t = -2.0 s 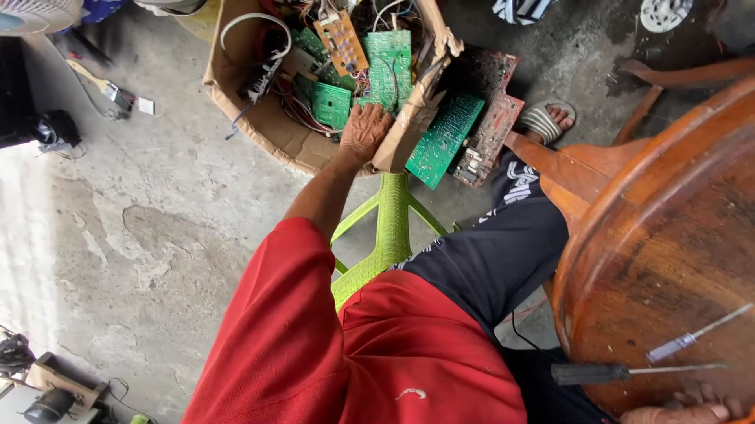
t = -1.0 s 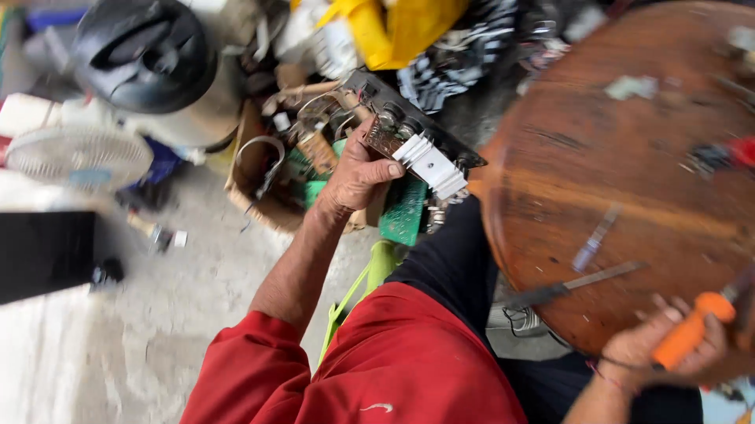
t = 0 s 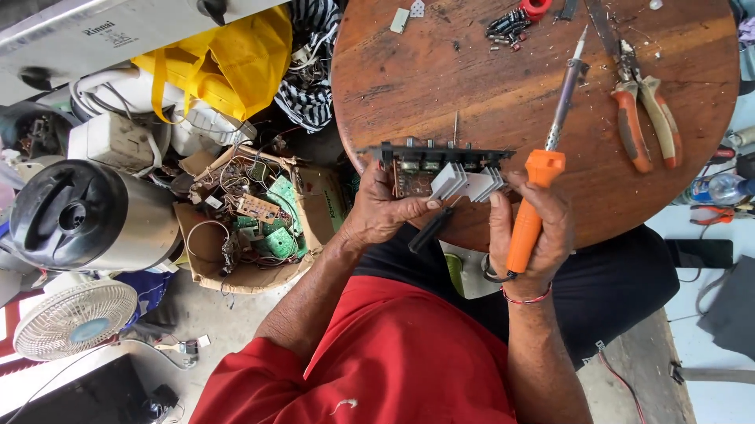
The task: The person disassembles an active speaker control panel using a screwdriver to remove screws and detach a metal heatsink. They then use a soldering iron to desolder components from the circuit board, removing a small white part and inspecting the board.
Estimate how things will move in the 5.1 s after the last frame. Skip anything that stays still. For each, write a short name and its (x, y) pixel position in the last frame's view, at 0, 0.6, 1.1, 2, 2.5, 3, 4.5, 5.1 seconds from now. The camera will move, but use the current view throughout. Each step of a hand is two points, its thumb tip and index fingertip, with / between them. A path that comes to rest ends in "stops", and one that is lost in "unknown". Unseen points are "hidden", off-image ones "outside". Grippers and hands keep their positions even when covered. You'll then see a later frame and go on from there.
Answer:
black speaker control panel with circuit board and heatsink: (439, 168) (445, 181) (450, 185) (450, 191) (432, 172) (391, 124) (408, 145) (421, 140)
orange-handled soldering iron: (544, 168) (574, 208) (577, 213) (574, 183) (562, 175) (559, 104) (550, 99) outside
left hand: (445, 201)/(425, 148) (437, 220)/(429, 149) (416, 218)/(437, 140) (425, 222)/(422, 167) (408, 193)/(399, 158) (391, 151)/(370, 127) (389, 182)/(381, 180) (405, 175)/(401, 161)
right hand: (494, 197)/(525, 187) (515, 213)/(554, 225) (515, 220)/(554, 230) (524, 205)/(570, 197) (523, 204)/(550, 189) (555, 132)/(549, 116) (473, 214)/(485, 193) outside

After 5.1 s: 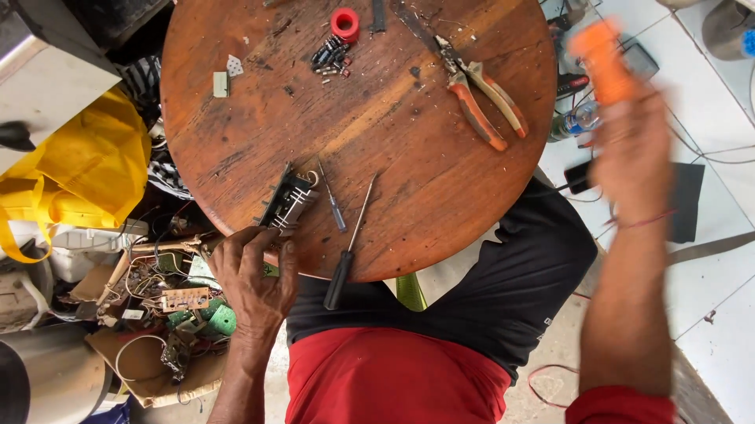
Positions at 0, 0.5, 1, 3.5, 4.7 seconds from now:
black speaker control panel with circuit board and heatsink: (287, 203) (287, 201) (287, 203) (275, 186) (284, 185)
orange-handled soldering iron: (598, 49) (523, 38) (510, 47) hidden hidden
screwdriver with American flag handle: hidden outside outside (415, 118) (335, 246)
left hand: (286, 244)/(274, 232) (291, 241)/(278, 223) (287, 243)/(271, 228) (290, 221)/(274, 201) (294, 215)/(280, 196)
right hand: (624, 103)/(619, 95) (555, 71)/(551, 65) (526, 82)/(544, 66) (439, 136)/(439, 120) (363, 270)/(365, 242)

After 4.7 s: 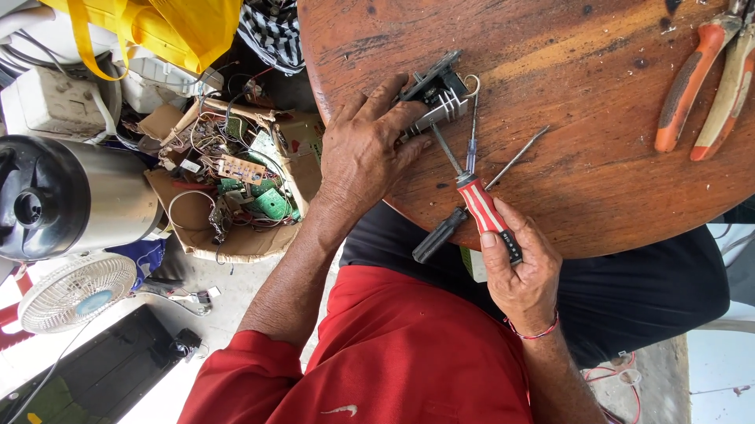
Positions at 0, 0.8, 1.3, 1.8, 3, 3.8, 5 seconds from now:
screwdriver with American flag handle: (477, 200) (476, 197) (483, 190) (488, 192) stops
right hand: (488, 235)/(499, 203) (478, 234)/(498, 200) (486, 222)/(494, 195) (535, 226)/(526, 206) (501, 232)/(542, 193) (504, 235)/(536, 205) (500, 233)/(546, 200)

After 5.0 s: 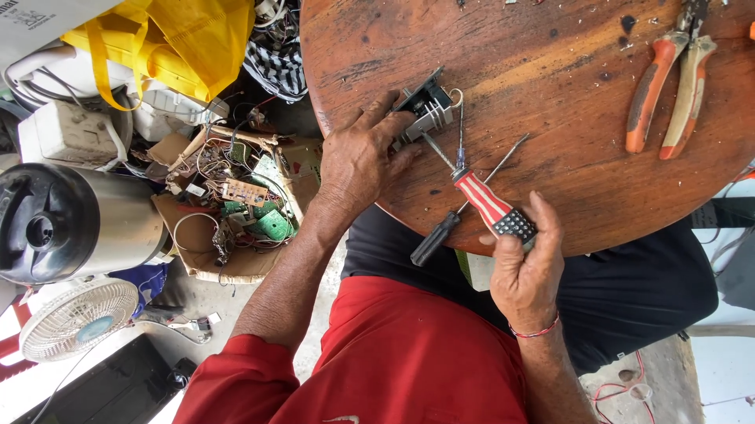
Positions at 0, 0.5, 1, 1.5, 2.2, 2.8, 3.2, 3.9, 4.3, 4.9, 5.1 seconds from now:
black speaker control panel with circuit board and heatsink: (421, 108) (420, 107) (420, 108) (420, 111) (421, 112) (421, 113) (422, 120) (427, 123) (427, 126) (433, 124) (439, 134)
screwdriver with American flag handle: (479, 196) (480, 193) (479, 194) (479, 197) (480, 198) (478, 198) (495, 211) (540, 150) (535, 146) stops
left hand: (421, 145)/(414, 117) (418, 143)/(414, 113) (419, 146)/(412, 113) (421, 145)/(414, 116) (414, 146)/(413, 117) (414, 148)/(411, 118) (421, 152)/(419, 128) (416, 177)/(426, 139) (405, 157)/(406, 98) (398, 149)/(410, 113) (405, 147)/(414, 117)
right hand: (491, 232)/(530, 198) (491, 230)/(524, 197) (487, 232)/(532, 191) (505, 239)/(534, 201) (489, 235)/(538, 200) (502, 234)/(530, 210) (513, 244)/(555, 227) (530, 187)/(560, 167) (456, 182)/(476, 157) (409, 176)/(452, 137) (416, 184)/(461, 148)

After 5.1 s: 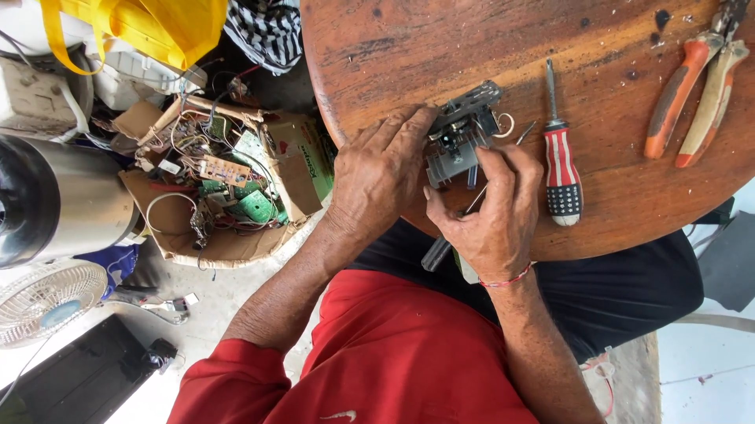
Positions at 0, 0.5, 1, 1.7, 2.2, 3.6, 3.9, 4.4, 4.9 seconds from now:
black speaker control panel with circuit board and heatsink: (458, 130) (443, 120) (454, 126) (419, 128) (415, 128) (424, 136) stops
screwdriver with American flag handle: (558, 150) (558, 150) (575, 147) (497, 233) (489, 219) (518, 218) (523, 216) (526, 220) (521, 223)
left hand: (418, 140)/(430, 109) (431, 138)/(445, 121) (443, 139)/(443, 143) (423, 133)/(436, 137) (415, 126)/(423, 125) (430, 140)/(439, 143) stops
right hand: (428, 183)/(482, 147) (432, 173)/(472, 117) (547, 182)/(597, 155) (504, 266)/(521, 236) (499, 248)/(512, 223) (586, 271)/(584, 222) (540, 265)/(597, 214) (550, 260)/(583, 218) (556, 261)/(586, 217)

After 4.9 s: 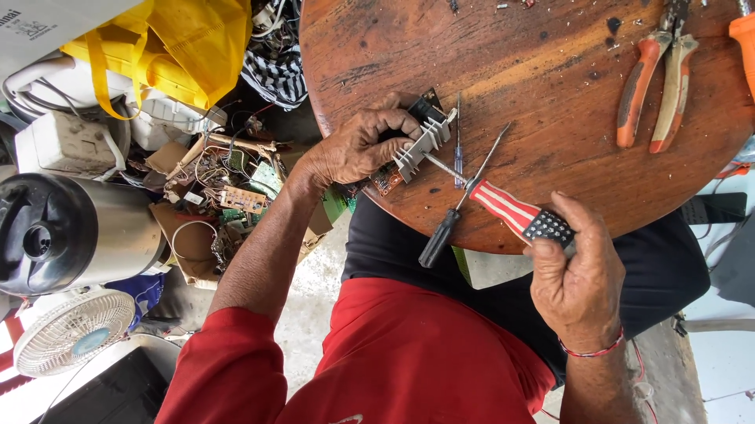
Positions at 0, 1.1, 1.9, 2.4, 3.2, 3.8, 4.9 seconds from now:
screwdriver with American flag handle: (501, 206) (504, 204) (501, 202) (500, 204) (502, 203) (507, 200) (522, 176)
right hand: (536, 239)/(561, 196) (516, 236)/(576, 191) (523, 226)/(559, 194) (526, 239)/(571, 191) (527, 234)/(565, 193) (550, 227)/(576, 181) (552, 201)/(605, 138)

